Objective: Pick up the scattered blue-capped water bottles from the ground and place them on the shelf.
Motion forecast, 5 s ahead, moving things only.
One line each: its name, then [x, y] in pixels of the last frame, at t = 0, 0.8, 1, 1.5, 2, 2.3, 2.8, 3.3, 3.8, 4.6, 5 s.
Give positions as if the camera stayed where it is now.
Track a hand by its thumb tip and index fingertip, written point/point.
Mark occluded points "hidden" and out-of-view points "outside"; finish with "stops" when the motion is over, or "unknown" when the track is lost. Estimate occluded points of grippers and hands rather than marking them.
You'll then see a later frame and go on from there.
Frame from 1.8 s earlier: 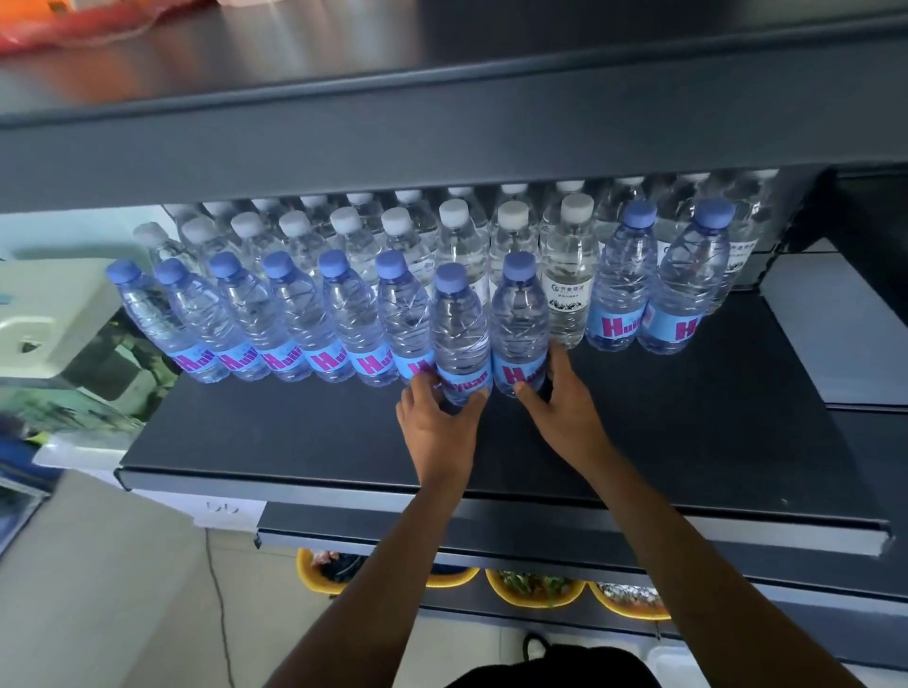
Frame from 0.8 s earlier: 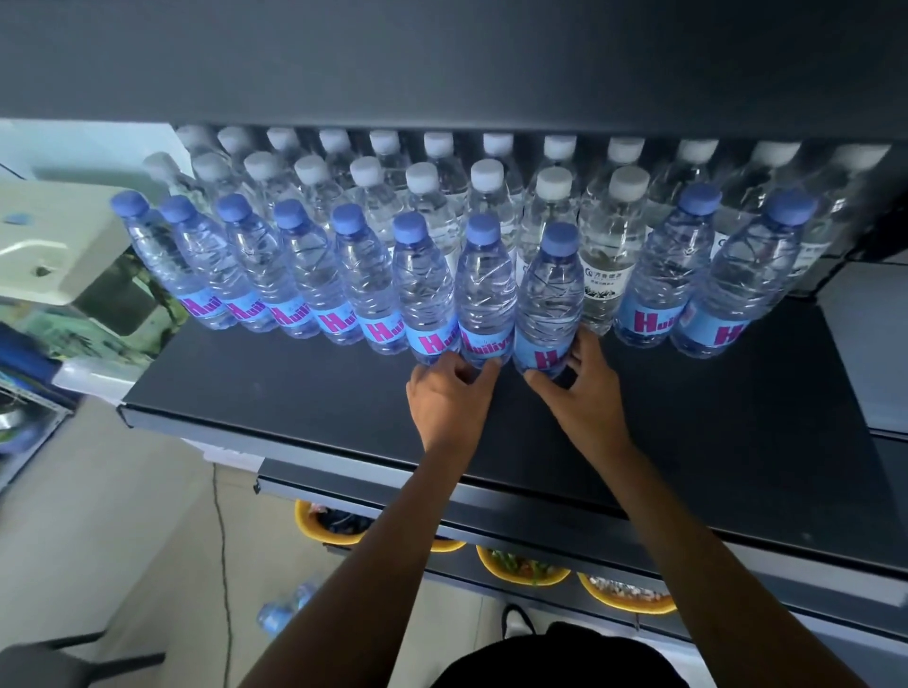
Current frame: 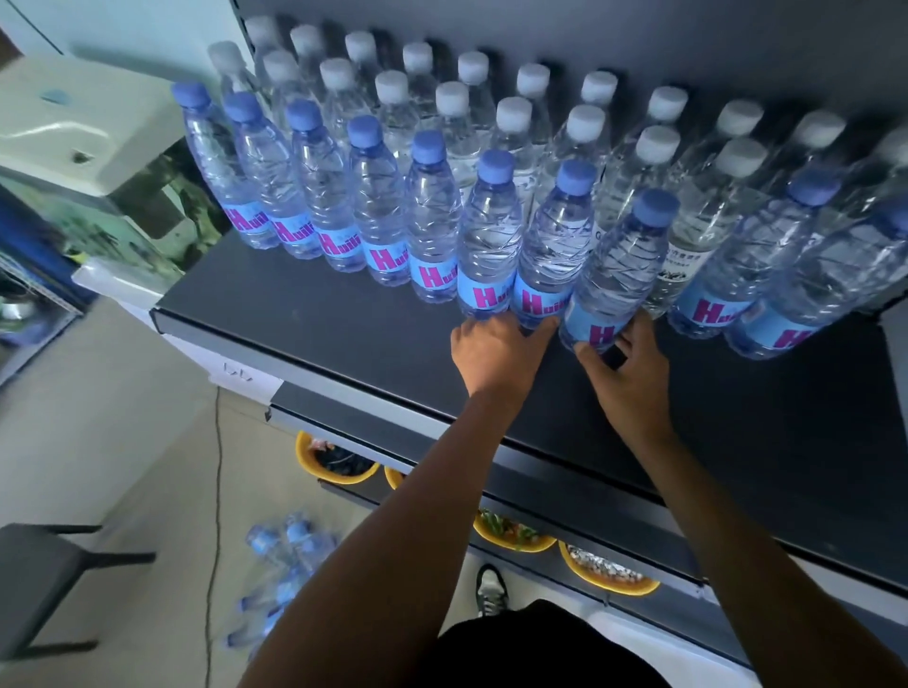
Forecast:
blue-capped water bottle: [619, 275] [620, 276] [621, 274] [640, 277] stops
blue-capped water bottle: outside outside outside outside outside outside outside outside outside [39, 670] [88, 571]
blue-capped water bottle: hidden hidden hidden hidden hidden outside outside outside [280, 684] [66, 644] [127, 581]
left hand: [554, 309]/[517, 337] [545, 321]/[515, 351] [542, 321]/[514, 351] [414, 429]/[399, 467] outside outside outside outside outside outside/[98, 651] [189, 622]/[193, 512]
right hand: [580, 345]/[611, 307] [567, 339]/[617, 307] [565, 340]/[614, 305] [554, 414]/[598, 386] outside/[260, 677] outside/[288, 683] outside outside outside/[305, 684] [151, 685]/[142, 627] [233, 623]/[273, 498]

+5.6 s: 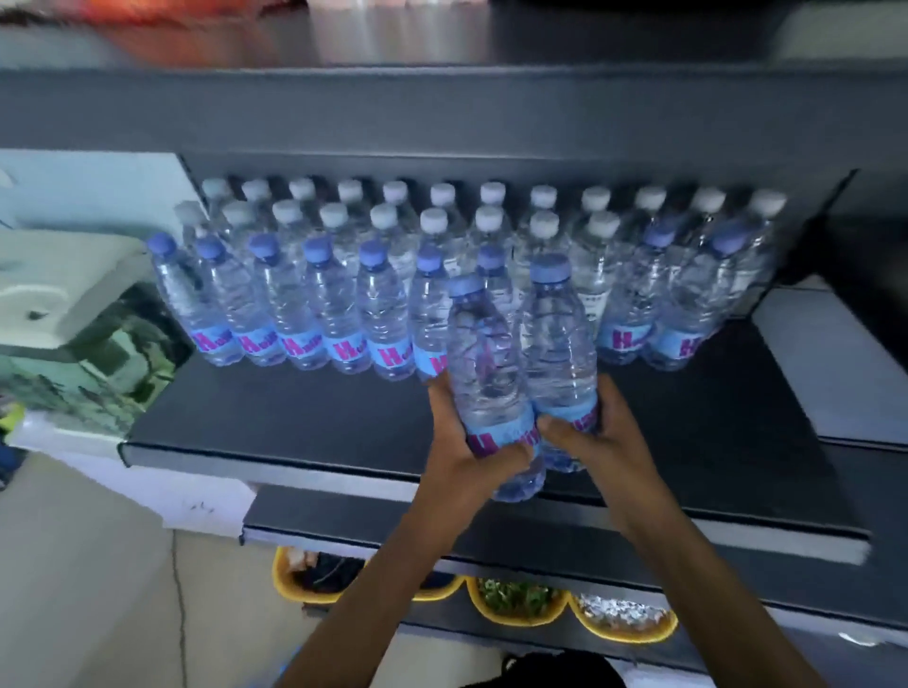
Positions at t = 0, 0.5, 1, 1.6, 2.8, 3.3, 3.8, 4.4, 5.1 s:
blue-capped water bottle: [492, 386] [588, 372] [589, 363] [599, 332] [598, 321] stops
blue-capped water bottle: [558, 362] [648, 360] [661, 347] [664, 322] [668, 324] [664, 329] [663, 329] [664, 329] [655, 338]
left hand: [527, 449]/[475, 373] [595, 429]/[563, 357] [594, 431]/[551, 398] [606, 396]/[560, 387] [582, 390]/[568, 413] [583, 389]/[568, 414] [566, 375]/[557, 400] [551, 372]/[529, 387] [422, 499]/[414, 508]
right hand: [537, 424]/[555, 369] [606, 421]/[630, 365] [626, 406]/[654, 363] [620, 381]/[658, 336] [622, 385]/[662, 336] [620, 388]/[661, 340] [619, 385]/[658, 338] [623, 387]/[657, 341] [585, 450]/[619, 415]

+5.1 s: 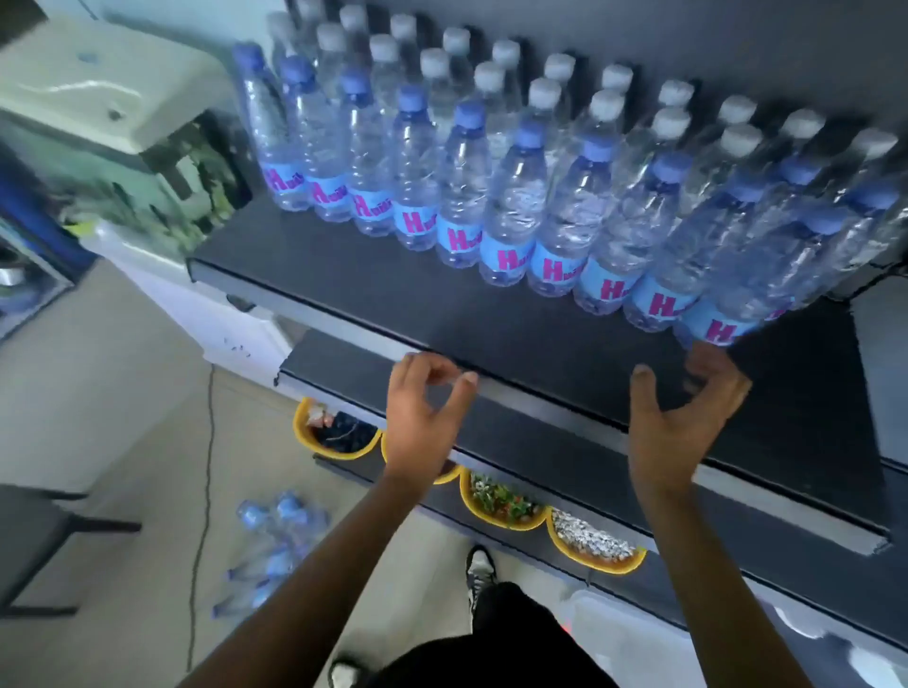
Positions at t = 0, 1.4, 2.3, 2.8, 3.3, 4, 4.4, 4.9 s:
blue-capped water bottle: hidden outside outside [14, 608] [161, 415] [723, 308] [809, 356] [791, 348]
blue-capped water bottle: hidden [250, 661] [198, 660] [32, 586] [208, 400] [836, 345] outside outside
left hand: [467, 374]/[456, 380] outside/[216, 684] [208, 670]/[212, 677] [16, 576]/[60, 552] [131, 401]/[176, 369] [750, 318]/[710, 272] [815, 378]/[794, 323] [743, 412]/[732, 363]
right hand: [639, 375]/[687, 351] [289, 646]/[282, 628] [257, 668]/[251, 639] [123, 620]/[138, 534] [254, 512]/[291, 365] [711, 395]/[806, 344] [779, 423]/[884, 397] [793, 429]/[888, 395]

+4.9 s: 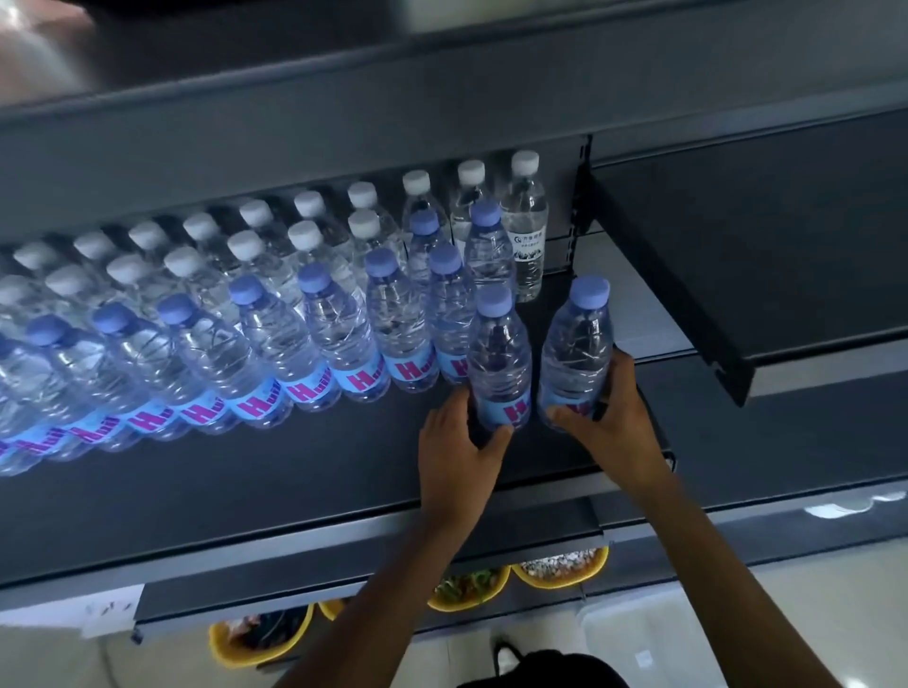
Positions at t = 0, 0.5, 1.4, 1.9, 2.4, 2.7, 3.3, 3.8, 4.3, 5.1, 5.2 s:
blue-capped water bottle: [499, 359] [515, 322] [516, 307] [514, 307] [513, 305] [521, 321] stops
blue-capped water bottle: [576, 355] [588, 308] [569, 276] [545, 256] [545, 257] [540, 248] hidden hidden hidden hidden hidden
left hand: [510, 426]/[480, 388] [531, 386]/[499, 370] [516, 376]/[504, 407] [518, 374]/[504, 408] [524, 373]/[511, 400] [447, 423]/[442, 436] outside outside outside outside outside
right hand: [552, 416]/[587, 352] [558, 367]/[597, 318] [545, 345]/[577, 307] [530, 319]/[544, 280] [535, 336]/[571, 290] [513, 398]/[528, 370] outside outside outside outside outside

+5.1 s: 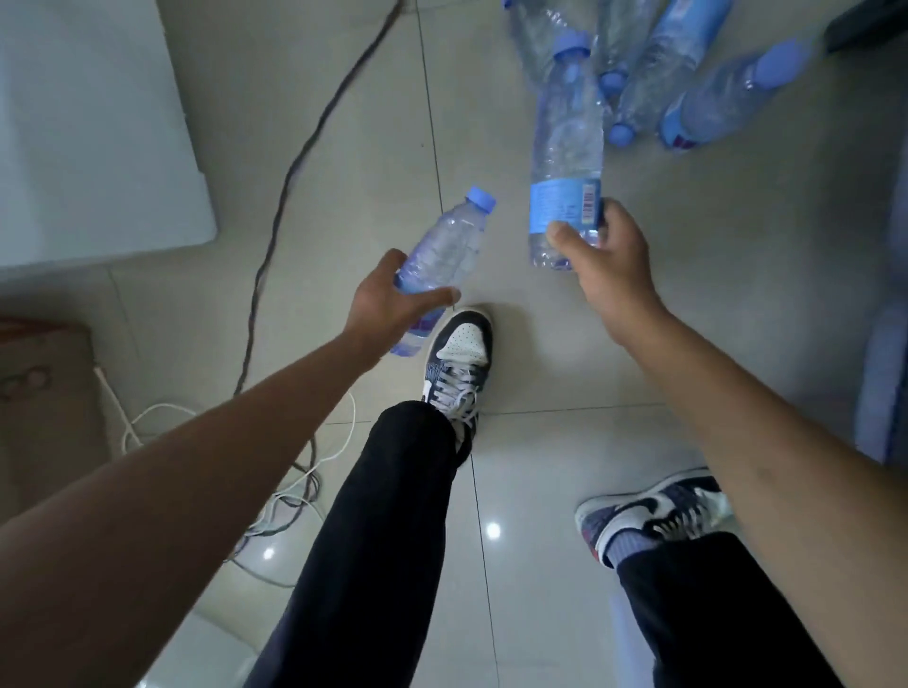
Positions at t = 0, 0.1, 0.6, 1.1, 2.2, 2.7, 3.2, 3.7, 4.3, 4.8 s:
blue-capped water bottle: [440, 270] [437, 246] hidden hidden hidden hidden hidden hidden hidden hidden
blue-capped water bottle: [567, 153] [598, 134] hidden hidden hidden hidden hidden hidden hidden hidden
left hand: [458, 292]/[419, 284] [472, 273]/[431, 271] unknown
right hand: [549, 227]/[560, 222] [578, 246]/[584, 225] unknown

